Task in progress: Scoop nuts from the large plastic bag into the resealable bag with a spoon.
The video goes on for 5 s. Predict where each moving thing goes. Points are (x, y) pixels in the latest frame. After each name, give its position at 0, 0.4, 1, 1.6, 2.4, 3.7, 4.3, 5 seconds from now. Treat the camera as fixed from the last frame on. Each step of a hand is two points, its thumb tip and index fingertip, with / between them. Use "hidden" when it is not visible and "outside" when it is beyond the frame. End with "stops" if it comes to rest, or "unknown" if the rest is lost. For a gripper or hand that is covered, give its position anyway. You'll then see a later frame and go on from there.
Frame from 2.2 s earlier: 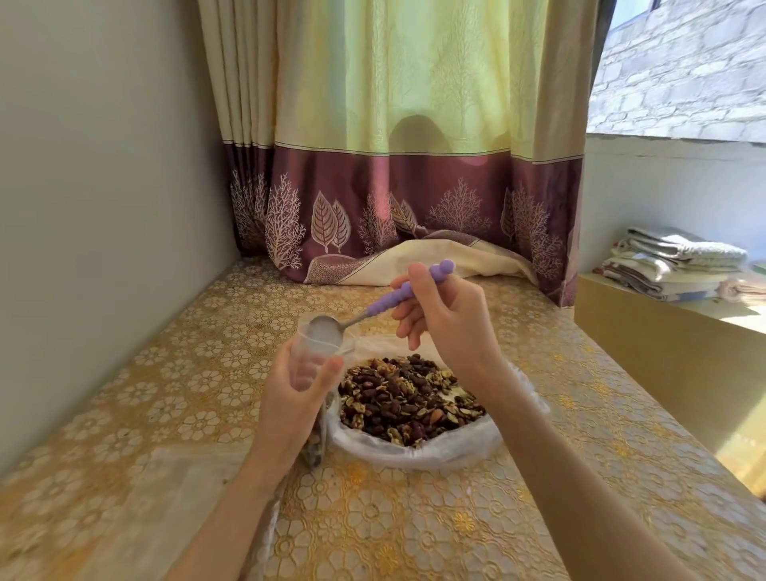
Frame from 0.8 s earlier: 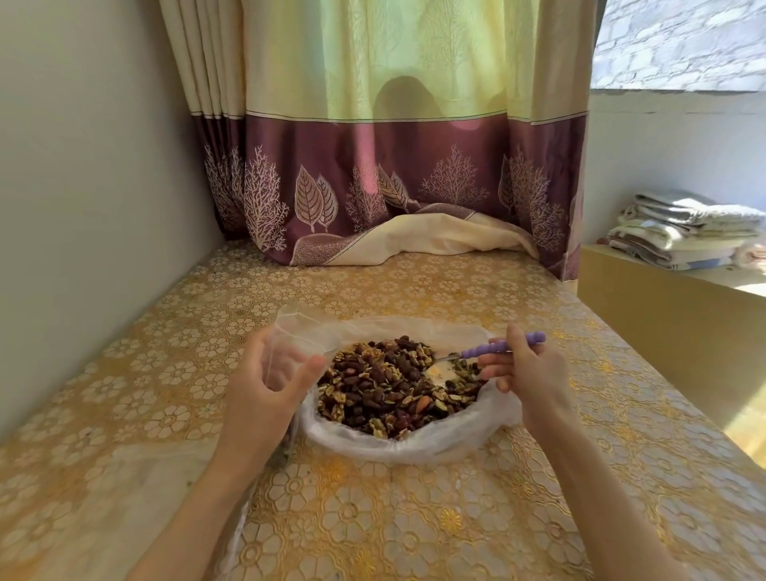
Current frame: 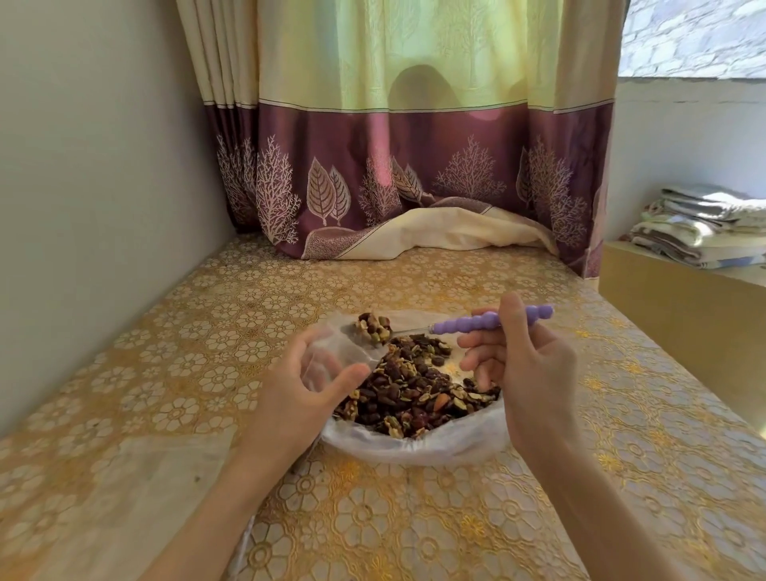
metal spoon with purple handle: (455, 326) (421, 340) (513, 344) (468, 347) (487, 336) (493, 333) (472, 337) (474, 326)
small clear resealable bag: (326, 381) (320, 383) (303, 377) (306, 373) (310, 377) stops
left hand: (366, 370)/(341, 331) (361, 368)/(323, 319) (335, 355)/(310, 325) (336, 355)/(316, 333) (350, 352)/(325, 332) (348, 355)/(310, 321) stops
right hand: (507, 292)/(464, 327) (471, 317)/(436, 327) (541, 308)/(515, 343) (486, 328)/(468, 353) (519, 326)/(496, 341) (528, 311)/(496, 334) (500, 314)/(471, 340) (513, 308)/(488, 333)

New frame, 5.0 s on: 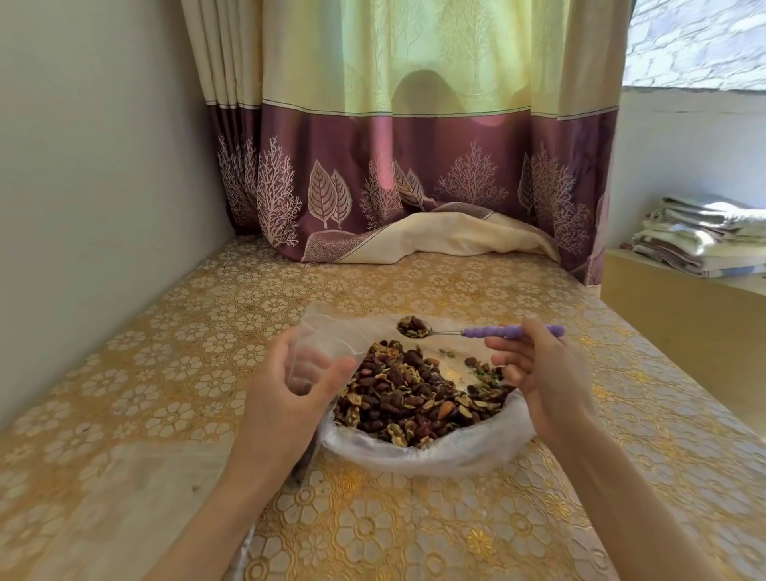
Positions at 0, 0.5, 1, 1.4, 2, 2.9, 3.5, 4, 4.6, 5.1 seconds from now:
metal spoon with purple handle: (481, 332) (419, 319) (457, 304) (516, 337) (492, 362) (462, 309) (394, 326) (516, 326) (513, 363) (521, 353)
small clear resealable bag: (315, 386) (318, 386) (303, 382) (293, 382) (299, 384) (314, 389) (308, 388) (305, 386) (307, 389) (309, 391)
left hand: (350, 360)/(319, 323) (356, 366)/(324, 327) (344, 357)/(317, 332) (316, 345)/(303, 328) (322, 348)/(308, 334) (351, 362)/(328, 336) (346, 357)/(324, 336) (342, 357)/(321, 345) stops
right hand: (521, 314)/(496, 339) (479, 288)/(440, 323) (516, 286)/(478, 298) (550, 304)/(521, 329) (525, 325)/(500, 360) (525, 271)/(484, 305) (439, 303)/(404, 316) (562, 300)/(530, 322) (550, 317)/(529, 349) (570, 317)/(543, 342)

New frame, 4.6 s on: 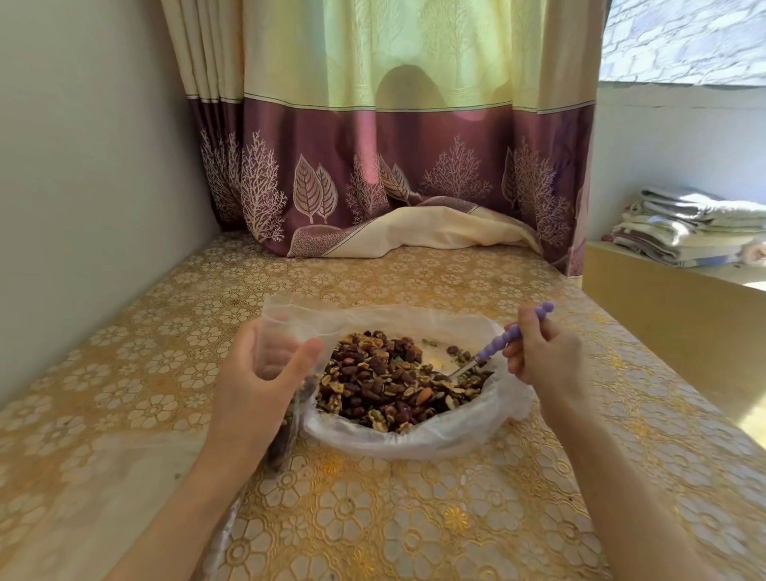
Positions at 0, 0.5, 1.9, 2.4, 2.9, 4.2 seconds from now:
metal spoon with purple handle: (491, 349) (499, 339) (364, 244) (493, 309) (464, 336) (372, 279)
left hand: (319, 342)/(300, 339) (324, 344)/(304, 338) (318, 342)/(290, 320) (317, 341)/(296, 323) stops
right hand: (526, 303)/(506, 335) (545, 303)/(519, 328) (398, 166)/(384, 215) (540, 272)/(514, 302) (501, 304)/(481, 331) (425, 227)/(401, 271)

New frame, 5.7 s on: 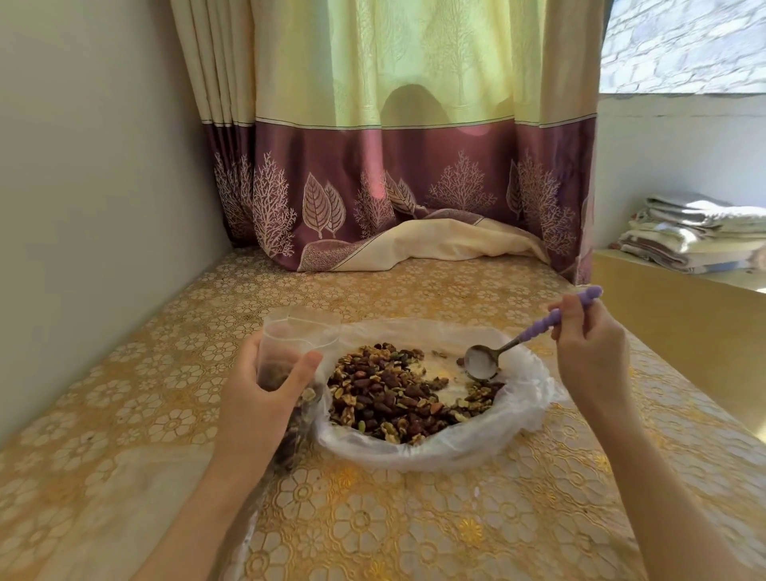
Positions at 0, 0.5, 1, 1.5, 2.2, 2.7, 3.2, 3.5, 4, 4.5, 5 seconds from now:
metal spoon with purple handle: (533, 331) (521, 359) (524, 361) (486, 331) (349, 303) (482, 310) (505, 358) (472, 365) (484, 350) (412, 289) (361, 307)
small clear resealable bag: (292, 386) (295, 382) (308, 382) (298, 386) stops
left hand: (321, 358)/(301, 347) (330, 368)/(304, 354) (347, 371)/(311, 320) (329, 425)/(295, 360) (323, 408)/(293, 361) (323, 408)/(295, 364) (321, 412)/(301, 363) (322, 413)/(302, 363) (322, 417)/(300, 365) (326, 415)/(300, 372) (326, 412)/(296, 374)
right hand: (570, 292)/(548, 319) (559, 308)/(543, 335) (565, 320)/(549, 346) (540, 296)/(514, 323) (379, 248)/(366, 289) (532, 287)/(502, 309) (550, 321)/(523, 350) (507, 332)/(491, 361) (534, 324)/(508, 349) (466, 248)/(432, 288) (398, 266)/(383, 298)

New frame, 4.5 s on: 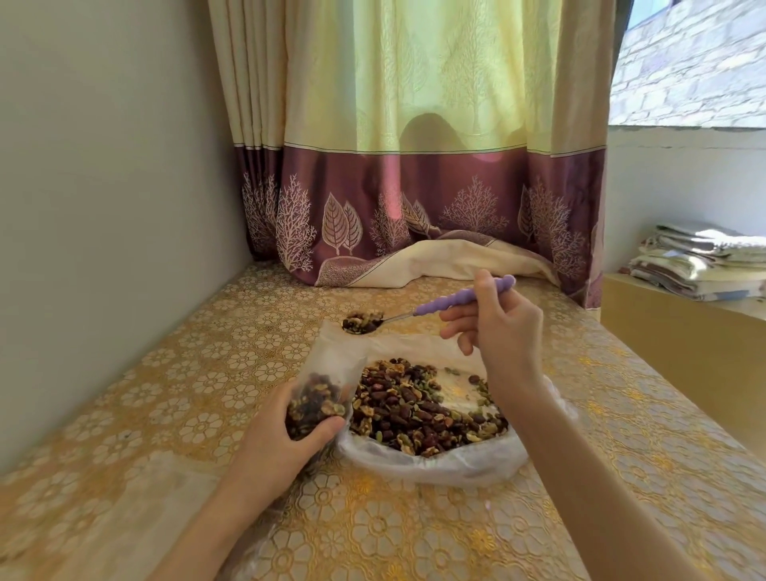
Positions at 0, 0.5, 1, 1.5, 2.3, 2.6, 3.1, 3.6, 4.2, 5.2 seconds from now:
metal spoon with purple handle: (430, 307) (384, 322) (485, 345) (526, 374) (510, 379) (495, 343) (383, 295) (453, 299) (482, 372) (483, 355)
left hand: (345, 422)/(321, 381) (346, 419)/(319, 382) (332, 410)/(306, 385) (331, 412)/(307, 384) (336, 419)/(308, 383) (339, 422)/(309, 381) (339, 420)/(307, 380) (339, 418)/(309, 377) (340, 419)/(311, 381) (341, 421)/(313, 385)
right hand: (481, 271)/(449, 307) (418, 285)/(404, 314) (533, 320)/(510, 343) (563, 335)/(539, 362) (555, 351)/(530, 374) (546, 312)/(517, 338) (416, 242)/(402, 277) (497, 264)/(473, 294) (520, 337)/(505, 362) (527, 330)/(504, 354)

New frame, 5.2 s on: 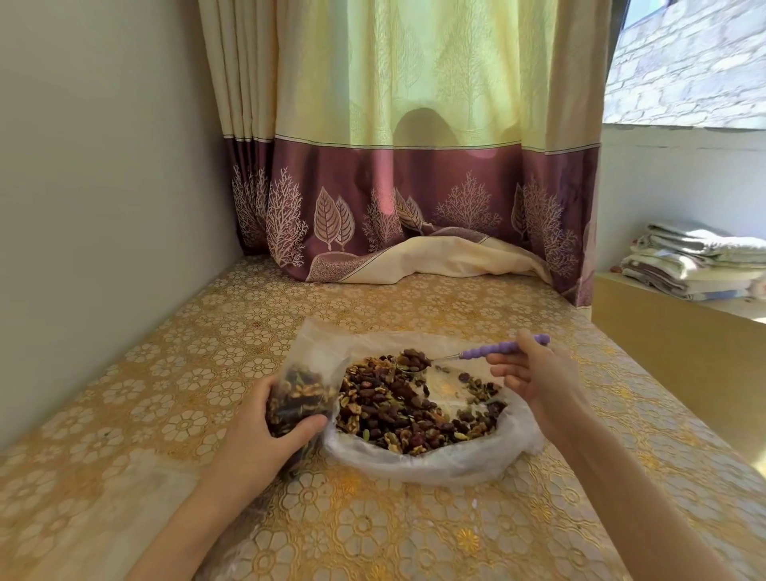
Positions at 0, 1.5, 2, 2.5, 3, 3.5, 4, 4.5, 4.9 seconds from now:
metal spoon with purple handle: (473, 353) (478, 339) (466, 374) (466, 372) (460, 318) (377, 303) (411, 294) (484, 358) (464, 370)
left hand: (328, 420)/(300, 383) (312, 403)/(294, 369) (311, 402)/(295, 373) (314, 403)/(299, 372) (318, 405)/(298, 374) (314, 403)/(295, 374) (313, 403)/(295, 372) (316, 404)/(300, 373) (318, 407)/(299, 370)
right hand: (517, 329)/(494, 353) (518, 309)/(493, 335) (503, 340)/(485, 365) (508, 344)/(485, 370) (508, 287)/(483, 315) (426, 257)/(402, 291) (463, 272)/(432, 292) (517, 327)/(497, 350) (500, 341)/(476, 371)

